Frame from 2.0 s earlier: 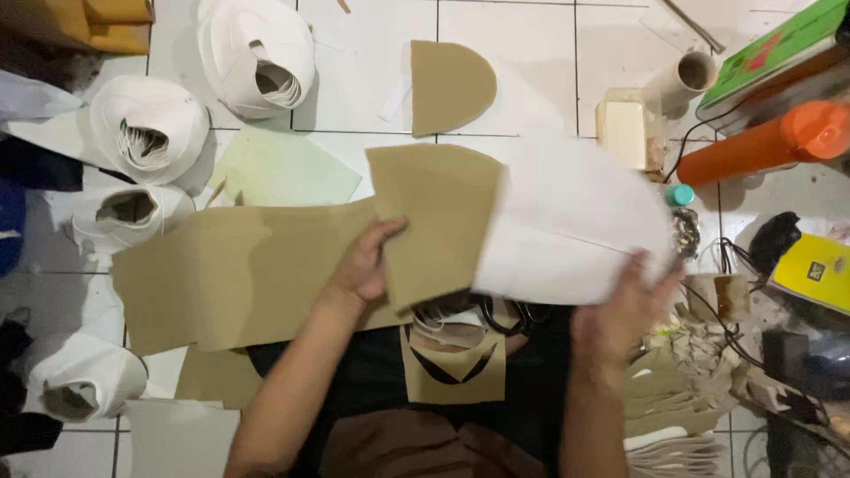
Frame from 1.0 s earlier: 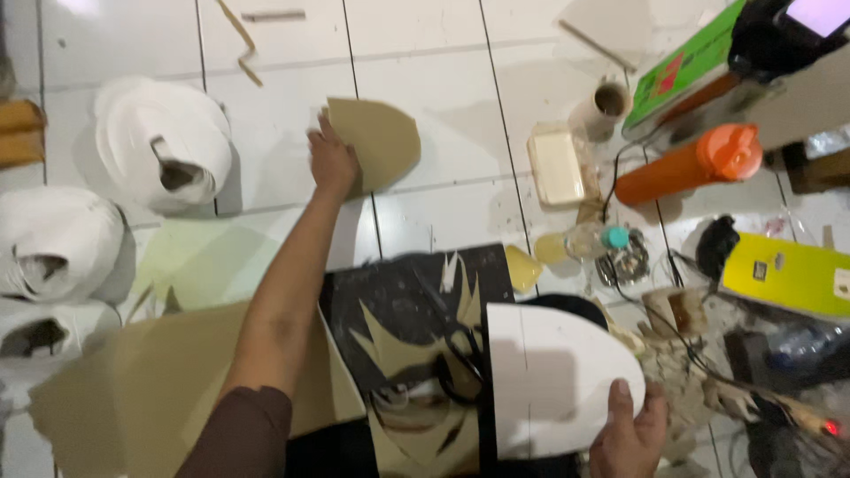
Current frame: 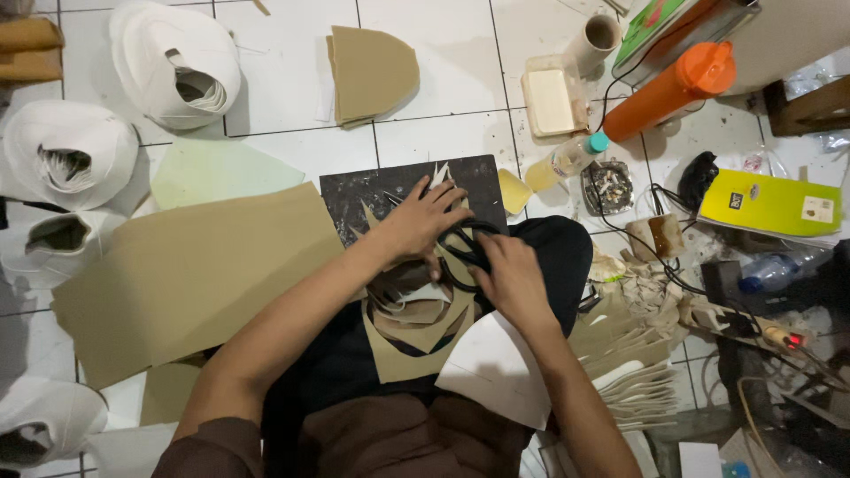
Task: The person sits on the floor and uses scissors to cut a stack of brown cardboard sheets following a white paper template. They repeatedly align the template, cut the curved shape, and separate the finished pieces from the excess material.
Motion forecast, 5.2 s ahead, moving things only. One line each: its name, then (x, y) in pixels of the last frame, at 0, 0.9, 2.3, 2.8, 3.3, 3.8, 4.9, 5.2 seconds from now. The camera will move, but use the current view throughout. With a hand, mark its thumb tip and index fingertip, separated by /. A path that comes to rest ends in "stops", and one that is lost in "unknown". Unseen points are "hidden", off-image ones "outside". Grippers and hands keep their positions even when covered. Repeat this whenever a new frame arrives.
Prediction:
black scissors: (456, 252) (505, 368) (500, 359) (500, 359) (500, 359) (500, 359) (506, 373) (515, 374)
long brown cardboard sheets: (199, 279) (199, 279) (292, 284) (304, 276) (320, 256) (304, 228) (311, 223) (310, 219)
bunch of brown and white cardboard scraps: (414, 305) (411, 333) (410, 326) stops
left hand: (430, 282)/(468, 215) (397, 419)/(385, 384) (371, 200)/(360, 227) (376, 237)/(382, 190) (153, 293)/(159, 278) (198, 177)/(182, 149) (439, 232)/(449, 209) (432, 287)/(453, 281)
right hand: (474, 270)/(477, 237) (521, 401)/(531, 377) (400, 282)/(412, 232) (412, 252)/(421, 221) (466, 206)/(477, 193) (470, 205)/(480, 203) (515, 407)/(532, 377) (528, 411)/(531, 379)

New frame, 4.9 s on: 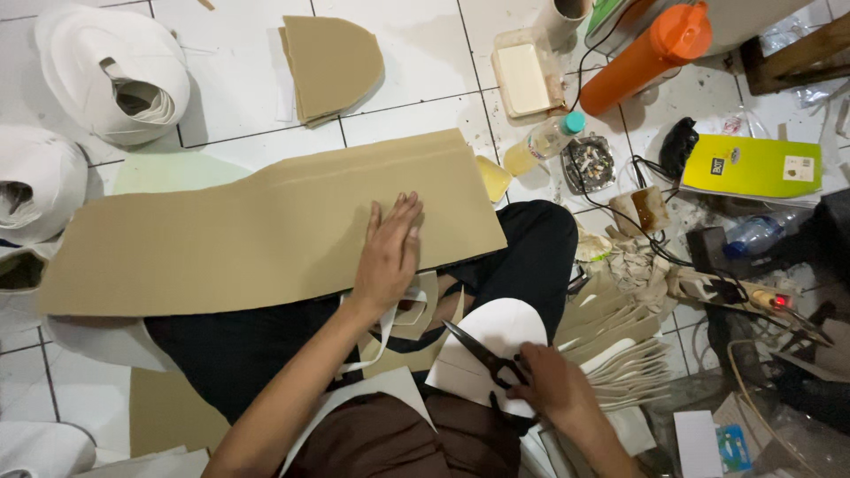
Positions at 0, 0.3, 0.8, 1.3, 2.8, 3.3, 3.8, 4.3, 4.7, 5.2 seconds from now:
white arch-shaped paper template: (489, 352) (489, 352) (501, 349) (435, 203) (435, 205) (437, 204) (436, 206) (433, 211) stops
black scissors: (497, 366) (506, 366) (609, 310) (480, 352) (475, 347) (475, 347) (475, 347) (481, 352) (470, 378) (413, 356)
left hand: (415, 231)/(423, 205) (414, 286)/(435, 277) (480, 332)/(478, 323) (399, 179)/(396, 167) (403, 245)/(387, 201) (403, 245)/(387, 200) (398, 244)/(385, 201) (376, 238)/(382, 203) (366, 227)/(379, 206) (370, 224)/(381, 205)
right hand: (510, 396)/(524, 364) (523, 399)/(523, 367) (584, 316)/(599, 314) (494, 386)/(523, 377) (481, 219)/(496, 209) (474, 243)/(491, 229) (471, 243)/(489, 230) (495, 405)/(513, 387) (466, 398)/(465, 395) (409, 363)/(408, 399)

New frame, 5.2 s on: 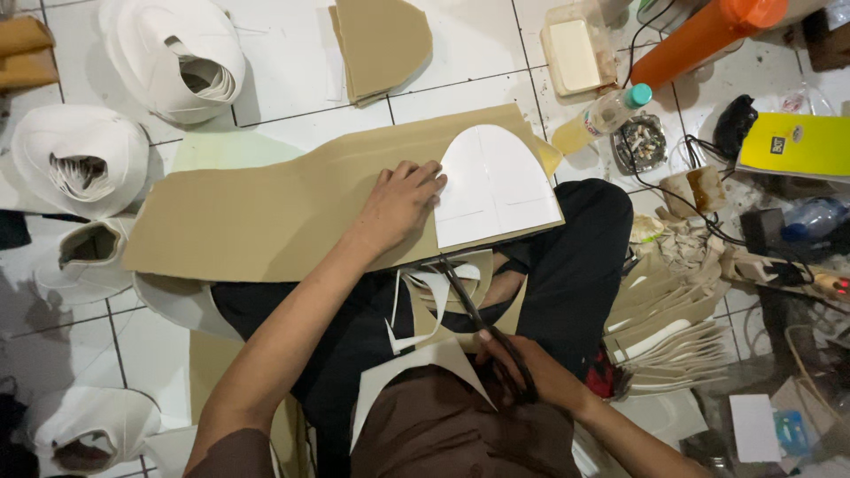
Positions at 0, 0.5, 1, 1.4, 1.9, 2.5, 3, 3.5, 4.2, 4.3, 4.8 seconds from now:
black scissors: (483, 328) (465, 320) (441, 312) (442, 313) (446, 314) (447, 316) (448, 296) (447, 292) (447, 259) (445, 260) (452, 231)
long brown cardboard sheets: (339, 207) (339, 207) (339, 204) (341, 204) (343, 206) (343, 209) (345, 207) (345, 211) (350, 219) stops
left hand: (433, 201)/(443, 181) (416, 200)/(440, 182) (406, 207)/(442, 181) (409, 202)/(442, 182) (416, 255)/(423, 219) (419, 246)/(428, 226) (430, 243)/(432, 232) (429, 244)/(433, 233) (433, 250)/(436, 238) stops
right hand: (482, 334)/(479, 370) (462, 321)/(458, 360) (441, 316)/(427, 346) (434, 314)/(431, 344) (438, 322)/(432, 349) (438, 330)/(439, 350) (441, 303)/(427, 335) (434, 294)/(437, 333) (437, 259)/(425, 296) (435, 259)/(430, 297) (446, 230)/(423, 272)

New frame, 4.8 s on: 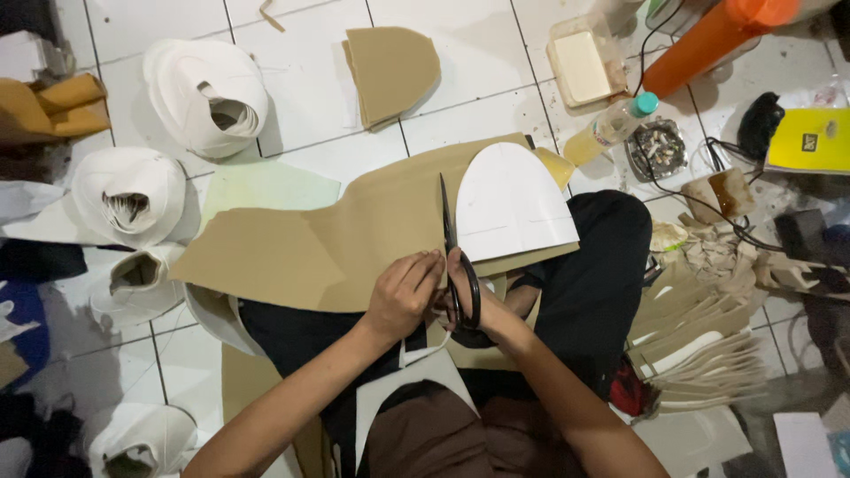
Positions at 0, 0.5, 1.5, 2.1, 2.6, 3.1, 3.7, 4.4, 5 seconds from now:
white arch-shaped paper template: (513, 203) (513, 203) (513, 203) (513, 203) (513, 203) (513, 203) (515, 197) (624, 275) (596, 295)
black scissors: (453, 252) (454, 250) (449, 219) (535, 361) stops
long brown cardboard sheets: (365, 242) (361, 243) (350, 241) (325, 250) (248, 302) (130, 412) (272, 350) stops
left hand: (445, 269)/(442, 262) (440, 274)/(432, 254) (440, 280)/(434, 260) (368, 171)/(358, 167) (194, 237)/(202, 229) (78, 323)/(58, 320) (327, 253)/(326, 244) (452, 215)/(418, 199) (481, 190)/(459, 152)
right hand: (454, 249)/(435, 290) (453, 248)/(452, 292) (445, 223)/(445, 262) (571, 416)/(587, 384) (550, 325)/(562, 296) (552, 307)/(556, 296) (539, 197)/(567, 163) (673, 243)/(666, 237) (635, 250)/(659, 227)

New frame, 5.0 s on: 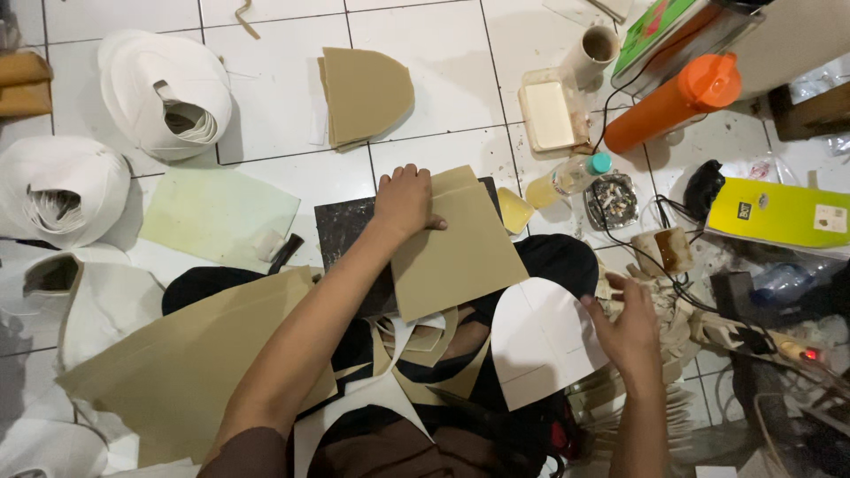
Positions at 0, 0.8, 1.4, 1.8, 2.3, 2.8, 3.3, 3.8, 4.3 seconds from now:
squarish stack of brown cardboard: (456, 243) (399, 229) (419, 278) stops
left hand: (442, 225)/(424, 185) (383, 281)/(369, 254) (377, 243)/(371, 213) (381, 265)/(386, 261) (366, 238)/(358, 232) (371, 233)/(359, 223) (370, 239)/(361, 226) (365, 234)/(360, 226) (367, 233)/(365, 216)
right hand: (583, 301)/(608, 280) (476, 279)/(470, 257) (442, 263)/(467, 196) (449, 267)/(467, 198) (460, 243)/(469, 237) (454, 236)/(467, 224) (459, 237)/(459, 219) stops

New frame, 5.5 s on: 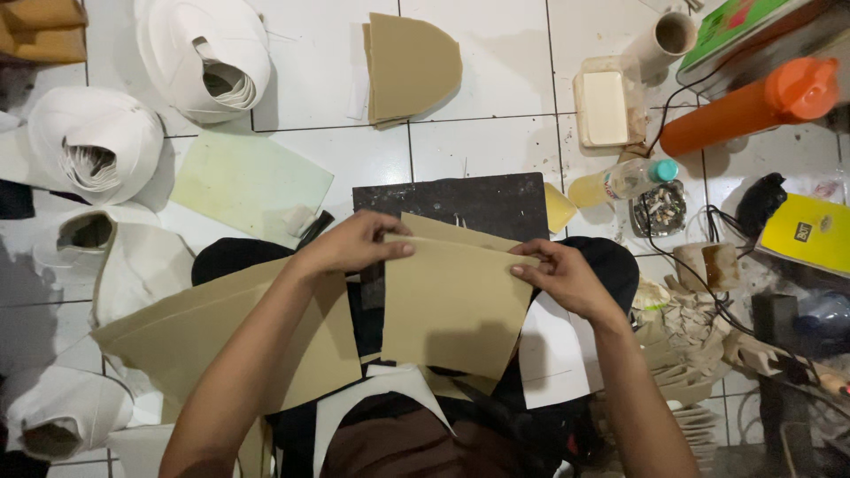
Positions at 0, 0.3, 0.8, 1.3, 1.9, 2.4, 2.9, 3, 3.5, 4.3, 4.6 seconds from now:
white arch-shaped paper template: (564, 351) (564, 351) (564, 351) (564, 351) (564, 351) (564, 351) (577, 344) (588, 312) (463, 265) (446, 236) (446, 236)
squarish stack of brown cardboard: (456, 299) (456, 293) (455, 289) (455, 290) (450, 280) (451, 250) stops
left hand: (409, 251)/(409, 244) (421, 230)/(418, 221) (417, 234)/(414, 216) (413, 249)/(410, 214) (413, 241)/(407, 241) (412, 218)/(390, 177) (466, 246)/(459, 202) (464, 246)/(456, 202) (426, 259)/(417, 259) (401, 232)/(380, 232) (407, 234)/(376, 223)
right hand: (516, 272)/(515, 252) (516, 264)/(520, 245) (514, 259)/(518, 243) (518, 274)/(524, 252) (480, 250)/(496, 242) (517, 233)/(549, 233) (573, 320)/(588, 283) (625, 291)/(634, 275) (495, 285)/(512, 268) (497, 236)/(503, 237) (497, 236)/(503, 238)

